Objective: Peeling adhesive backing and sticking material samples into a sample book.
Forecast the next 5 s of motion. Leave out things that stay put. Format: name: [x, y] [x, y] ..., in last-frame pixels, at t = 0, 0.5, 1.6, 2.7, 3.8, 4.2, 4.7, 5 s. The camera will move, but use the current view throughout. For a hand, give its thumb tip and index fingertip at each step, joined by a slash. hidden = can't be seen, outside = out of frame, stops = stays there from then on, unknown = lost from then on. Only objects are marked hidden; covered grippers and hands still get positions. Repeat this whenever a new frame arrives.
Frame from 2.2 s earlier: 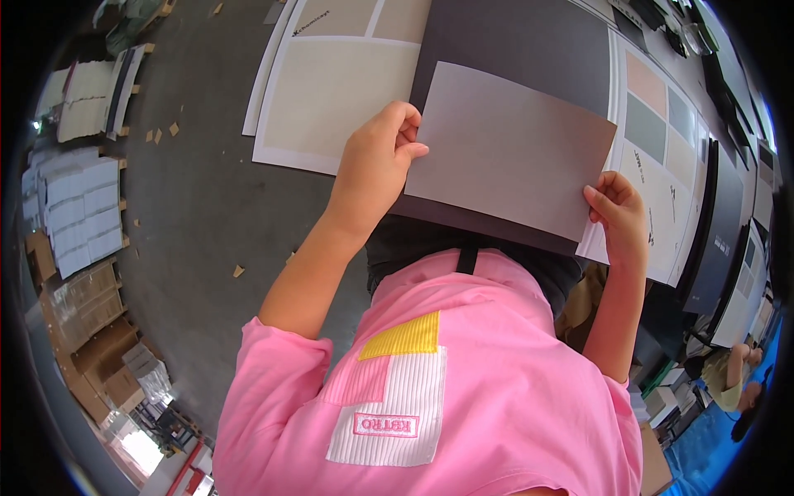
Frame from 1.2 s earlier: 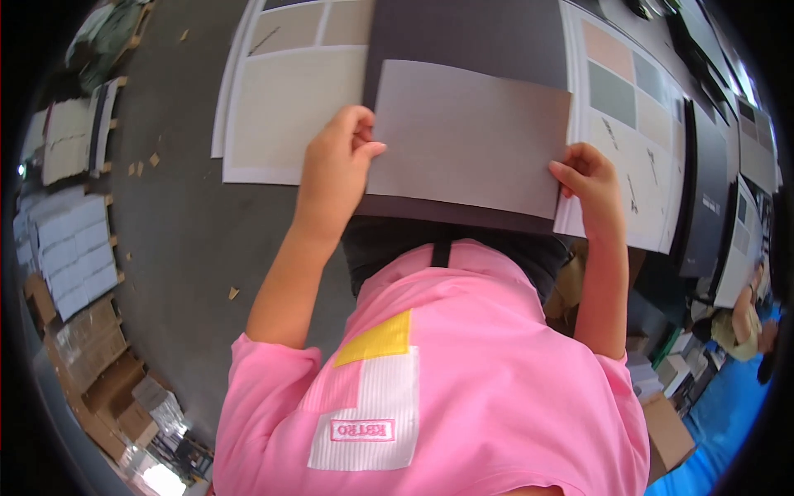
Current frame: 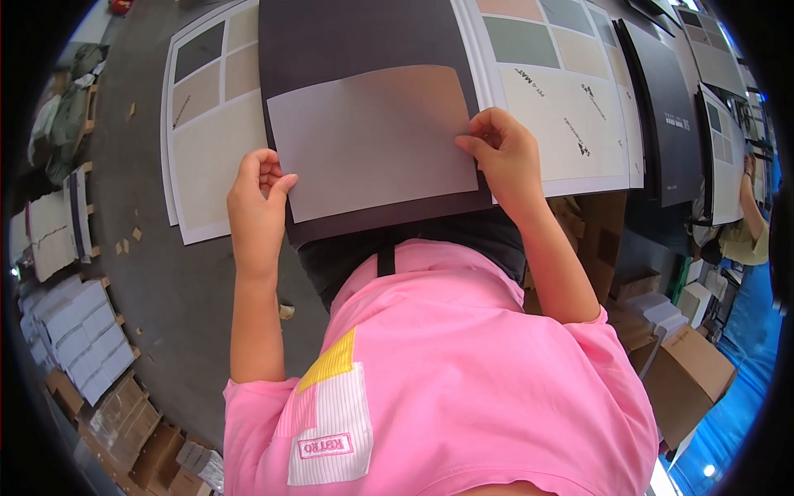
large grey sample sheet: [372, 143] [373, 144] [372, 141] hidden [357, 131] stops
small light beige sample: hidden hidden hidden hidden outside outside [289, 72] [284, 94]
left hand: [290, 177]/[277, 160] [290, 176]/[278, 159] [314, 150]/[280, 111] [205, 231]/[191, 225] [187, 237]/[172, 222] [189, 143]/[181, 123] [342, 105]/[294, 12] [351, 114]/[318, 20]
right hand: [462, 141]/[471, 136] [462, 142]/[472, 138] [469, 104]/[486, 68] unknown

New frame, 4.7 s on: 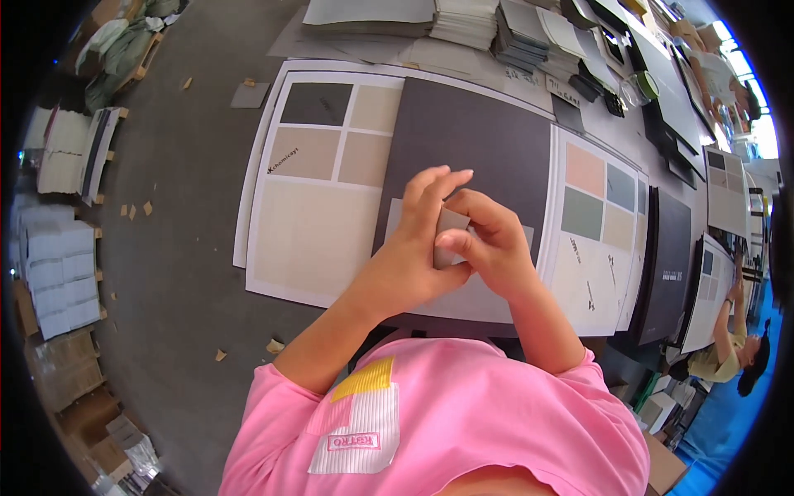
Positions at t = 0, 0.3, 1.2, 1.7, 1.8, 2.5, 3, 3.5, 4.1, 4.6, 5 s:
small light beige sample: [449, 238] [456, 273] [461, 283] [450, 272] [442, 261] [443, 262] [526, 208] [505, 155] [462, 163] [436, 174] [434, 174]
brown backing paper scraps: hidden hidden hidden hidden hidden hidden hidden [588, 143] [523, 230] [494, 223] [493, 221]
left hand: [464, 265]/[462, 174] [482, 291]/[473, 187] [488, 303]/[483, 202] [479, 292]/[471, 197] [467, 280]/[455, 188] [463, 280]/[460, 191] [513, 176]/[525, 125] [463, 141]/[436, 100] [422, 146]/[415, 139] [405, 168]/[398, 154] [406, 170]/[398, 156]
right hand: [433, 240]/[444, 220] [481, 258]/[454, 250] [469, 250]/[465, 254] [468, 238]/[459, 232] [464, 249]/[458, 240] [461, 259]/[456, 254] [544, 144]/[526, 147] [639, 144]/[628, 133] [498, 178]/[502, 191] [465, 187]/[476, 200] [466, 187]/[475, 198]

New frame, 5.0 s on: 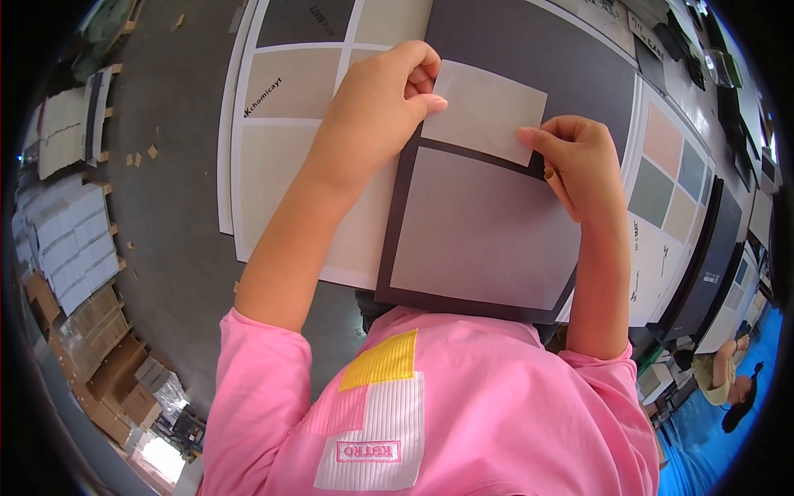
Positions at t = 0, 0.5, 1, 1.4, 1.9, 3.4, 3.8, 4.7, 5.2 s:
small dark grey sample: hidden hidden hidden hidden outside [536, 185] [533, 219] [520, 239] [515, 251]
brown backing paper scraps: [558, 188] [545, 182] [533, 182] [608, 175] hidden [581, 275] [574, 300] [576, 310] [574, 315]
left hand: [443, 102]/[431, 80] [443, 103]/[433, 82] [443, 103]/[435, 82] [487, 136]/[473, 49] [516, 184]/[525, 109] [541, 235]/[582, 116] [561, 272]/[566, 140] [549, 288]/[565, 137] [547, 303]/[557, 138]
right hand: [526, 134]/[537, 152] [524, 134]/[534, 151] [523, 135]/[532, 151] [595, 121]/[605, 137] outside [566, 199]/[562, 200] [552, 207]/[554, 210] [551, 203]/[549, 210] [549, 204]/[545, 214]

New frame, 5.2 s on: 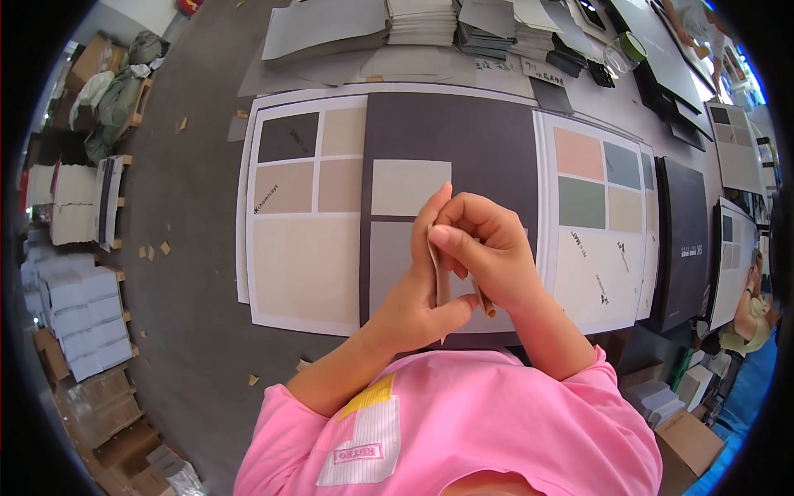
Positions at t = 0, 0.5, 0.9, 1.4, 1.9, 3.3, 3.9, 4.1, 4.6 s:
small dark grey sample: [438, 273] [441, 277] [443, 286] [426, 264] [429, 270] [448, 207] [432, 137] [429, 127] [421, 137]
brown backing paper scraps: [486, 301] [489, 306] [489, 312] [492, 318] [492, 318] [535, 192] [516, 202] [498, 185] [500, 188]
left hand: [470, 302]/[441, 188] [467, 306]/[438, 190] [471, 309]/[439, 189] [448, 282]/[424, 184] [448, 275]/[435, 187] [390, 211]/[382, 202] [380, 125]/[371, 121] [377, 114]/[368, 113] [378, 131]/[373, 126]
right hand: [433, 228]/[439, 237] [440, 232]/[441, 241] [436, 235]/[441, 244] [445, 246]/[434, 244] [447, 247]/[438, 252] [564, 159]/[564, 157] [489, 146]/[487, 144] [464, 129]/[474, 138] [450, 138]/[465, 144]

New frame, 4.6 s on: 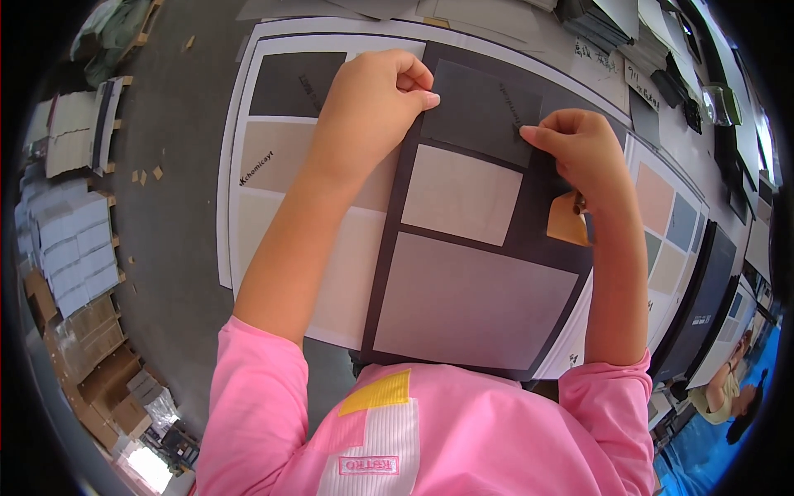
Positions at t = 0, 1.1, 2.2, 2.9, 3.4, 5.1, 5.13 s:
small dark grey sample: [481, 112] [480, 113] [480, 115] [486, 118] [493, 118] stops
small greige sample: [680, 37] [680, 37] [680, 37] [680, 37] [674, 20] [608, 432] [609, 434]
brown backing paper scraps: [568, 219] [565, 218] [561, 219] hidden hidden [582, 387] [582, 388]
left hand: [433, 98]/[425, 88] [432, 99]/[423, 87] [428, 99]/[423, 89] [517, 174]/[501, 90] [513, 161]/[480, 79] [577, 370]/[613, 253] [577, 371]/[612, 254]
right hand: [526, 133]/[540, 145] [527, 135]/[543, 150] [521, 136]/[538, 148] [651, 81]/[674, 54] [662, 40]/[660, 36] [590, 320]/[584, 316] [590, 323]/[584, 318]

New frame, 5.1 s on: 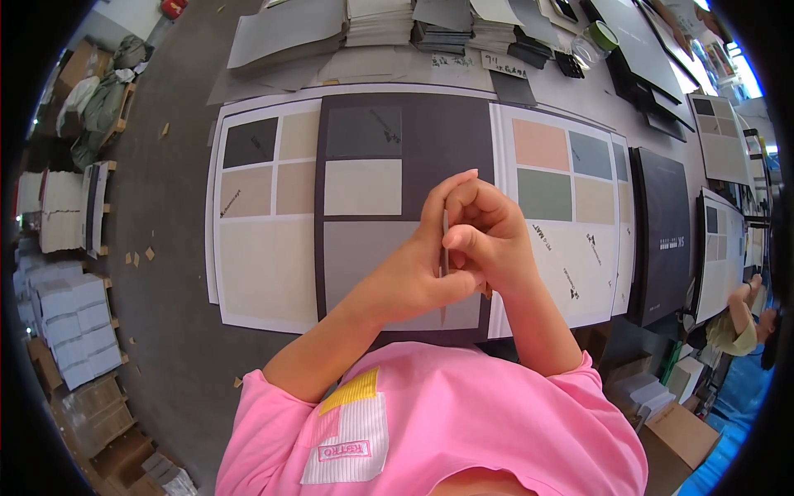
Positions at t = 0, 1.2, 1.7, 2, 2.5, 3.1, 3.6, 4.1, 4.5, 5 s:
small greige sample: [445, 254] [438, 241] [495, 229] [463, 196] [451, 176] [445, 189] stops
brown backing paper scraps: [484, 288] [484, 278] [500, 260] [540, 240] [515, 229] [512, 234] [512, 234] [506, 236] stops
left hand: [474, 275]/[465, 176] [457, 267]/[452, 172] [437, 235]/[446, 207] [426, 190]/[411, 181] [418, 178]/[407, 175] [410, 194]/[405, 188] stops
right hand: [445, 219]/[450, 224] [455, 235]/[450, 231] [542, 184]/[531, 189] [580, 178]/[524, 191] [491, 181]/[498, 190] [482, 195]/[492, 202] [482, 196]/[491, 203] stops

